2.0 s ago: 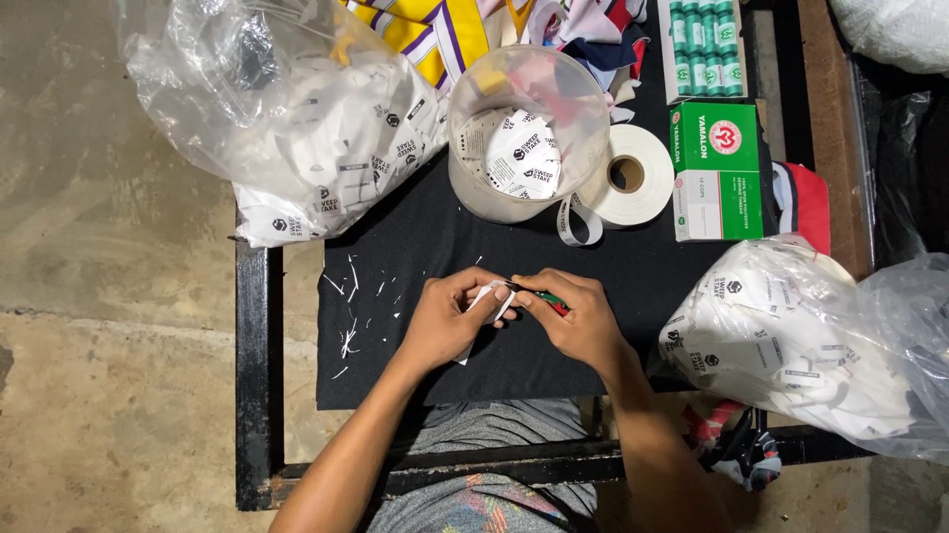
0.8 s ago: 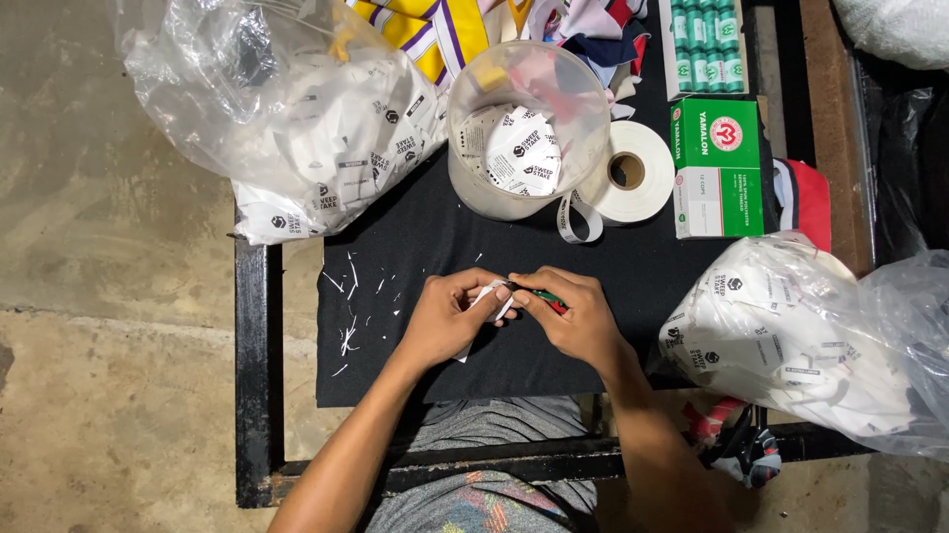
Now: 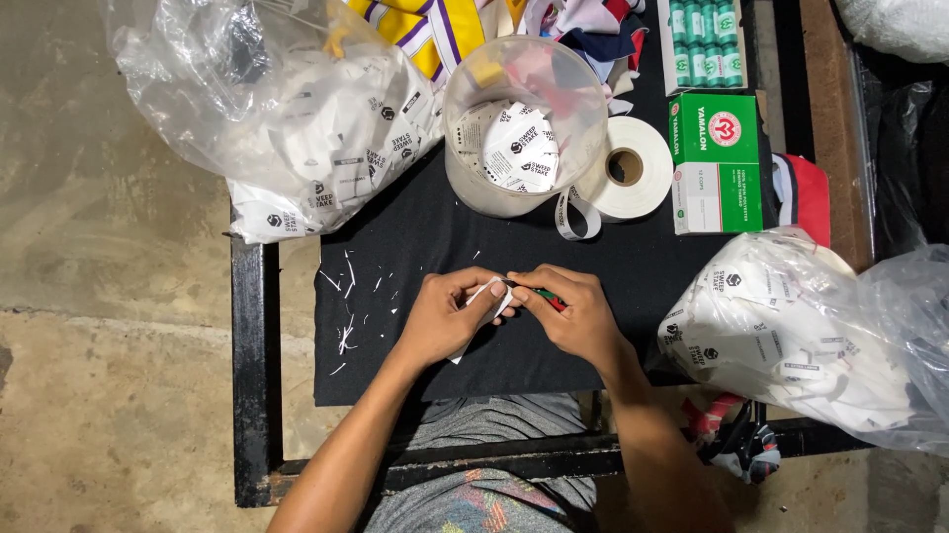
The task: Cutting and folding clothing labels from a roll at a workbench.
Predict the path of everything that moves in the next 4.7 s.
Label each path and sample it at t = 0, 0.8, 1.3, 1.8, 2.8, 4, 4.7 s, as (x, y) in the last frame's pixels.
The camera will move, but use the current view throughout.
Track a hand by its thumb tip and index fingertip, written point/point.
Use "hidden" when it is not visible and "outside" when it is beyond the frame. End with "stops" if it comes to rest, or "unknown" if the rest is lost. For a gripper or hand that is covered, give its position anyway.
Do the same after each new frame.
single white clothing label: (477, 309) (477, 311) (477, 311) (478, 312) (461, 303) (493, 303) (489, 269)
left hand: (503, 287)/(516, 287) (506, 291)/(518, 293) (507, 292)/(519, 296) (508, 294)/(519, 298) (464, 262)/(483, 261) (489, 275)/(503, 261) (487, 276)/(485, 245)
right hand: (517, 287)/(503, 279) (516, 288)/(503, 284) (513, 289)/(501, 283) (514, 289)/(503, 285) (532, 282)/(509, 257) (505, 303)/(503, 298) (512, 305)/(506, 275)

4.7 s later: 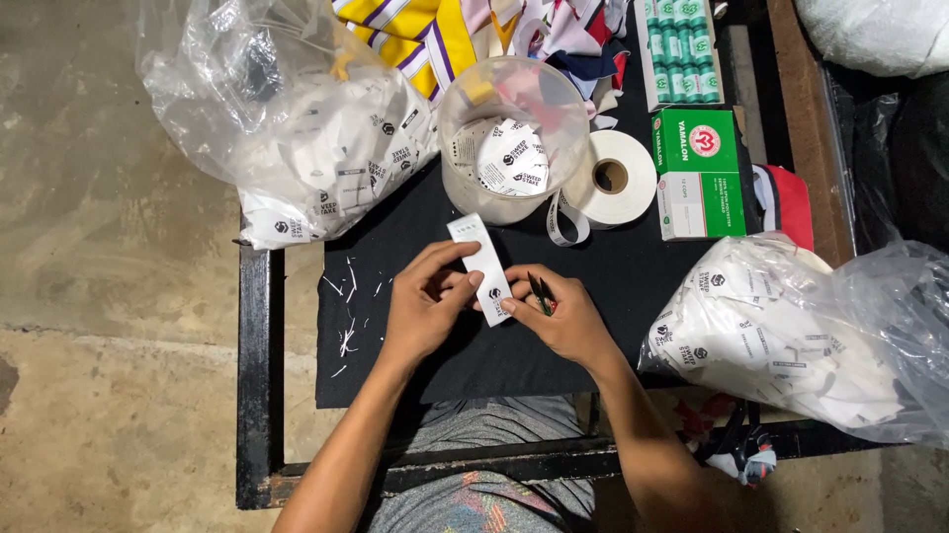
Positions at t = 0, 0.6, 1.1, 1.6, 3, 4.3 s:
green-handled thread snips: (540, 295) (528, 290) (529, 286) (533, 278) (529, 264) (553, 284)
single white clothing label: (483, 269) (507, 183) hidden hidden hidden hidden
white printed label ribbon on a roll: (568, 227) (568, 227) (568, 227) (568, 227) (568, 227) (517, 264)
left hand: (481, 275)/(479, 246) (496, 201)/(501, 147) (510, 170)/(521, 150) (489, 158)/(501, 153) (662, 512)/(646, 531) (501, 266)/(505, 256)
right hand: (506, 305)/(500, 276) (509, 297)/(512, 292) (511, 297)/(500, 279) (511, 293)/(499, 278) (520, 282)/(530, 249) (547, 261)/(539, 271)

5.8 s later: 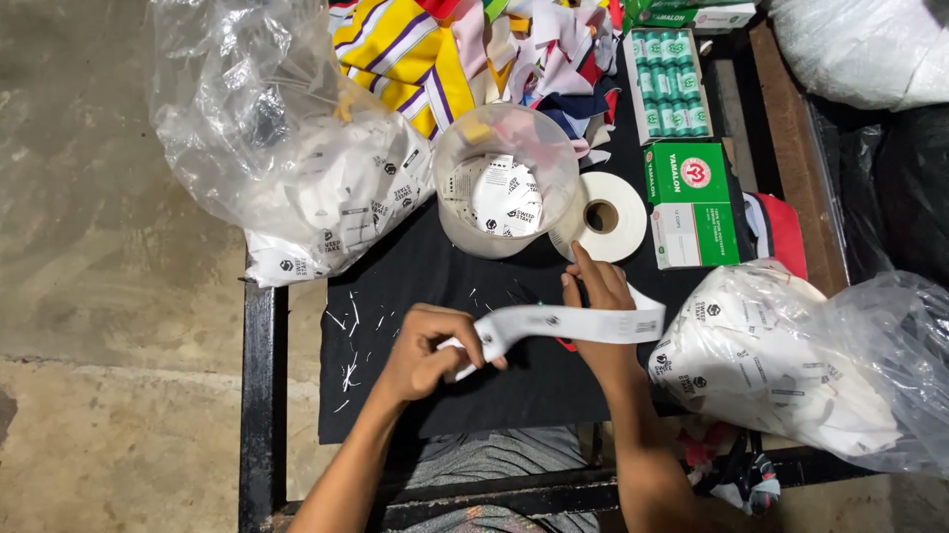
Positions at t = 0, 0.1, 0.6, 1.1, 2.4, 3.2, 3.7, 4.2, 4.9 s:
green-handled thread snips: (564, 341) (564, 341) (564, 341) (564, 341) (481, 335) (533, 308) (548, 294) (494, 322) hidden
white printed label ribbon on a roll: (556, 321) (549, 312) (542, 294) (541, 309) (509, 291) (512, 293) stops
left hand: (468, 366)/(481, 372) (459, 351)/(474, 357) (476, 362)/(492, 359) (487, 368)/(488, 352) (417, 299)/(410, 258) (502, 337)/(508, 286) (490, 323)/(504, 321) (507, 319)/(501, 324) (459, 307)/(466, 313)
right hand: (568, 277)/(574, 245) (555, 282)/(562, 246) (541, 314)/(529, 279) (578, 273)/(560, 261) (491, 347)/(497, 350) (509, 321)/(510, 313) (538, 296)/(534, 299) (509, 313)/(509, 306) (519, 310)/(540, 303)

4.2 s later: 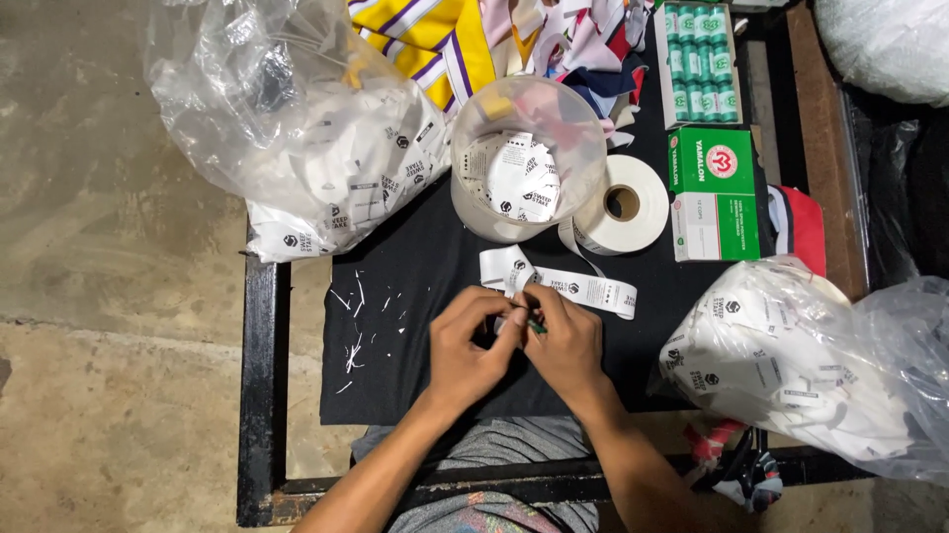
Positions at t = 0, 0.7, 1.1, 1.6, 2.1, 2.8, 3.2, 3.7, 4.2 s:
left hand: (523, 308)/(517, 312) (472, 293)/(478, 299) (488, 305)/(504, 309) (493, 326)/(503, 320) (497, 327)/(514, 319) stops
right hand: (523, 300)/(523, 293) (532, 297)/(554, 291) (526, 309)/(522, 298) (519, 314)/(514, 288) (514, 320)/(507, 292) stops

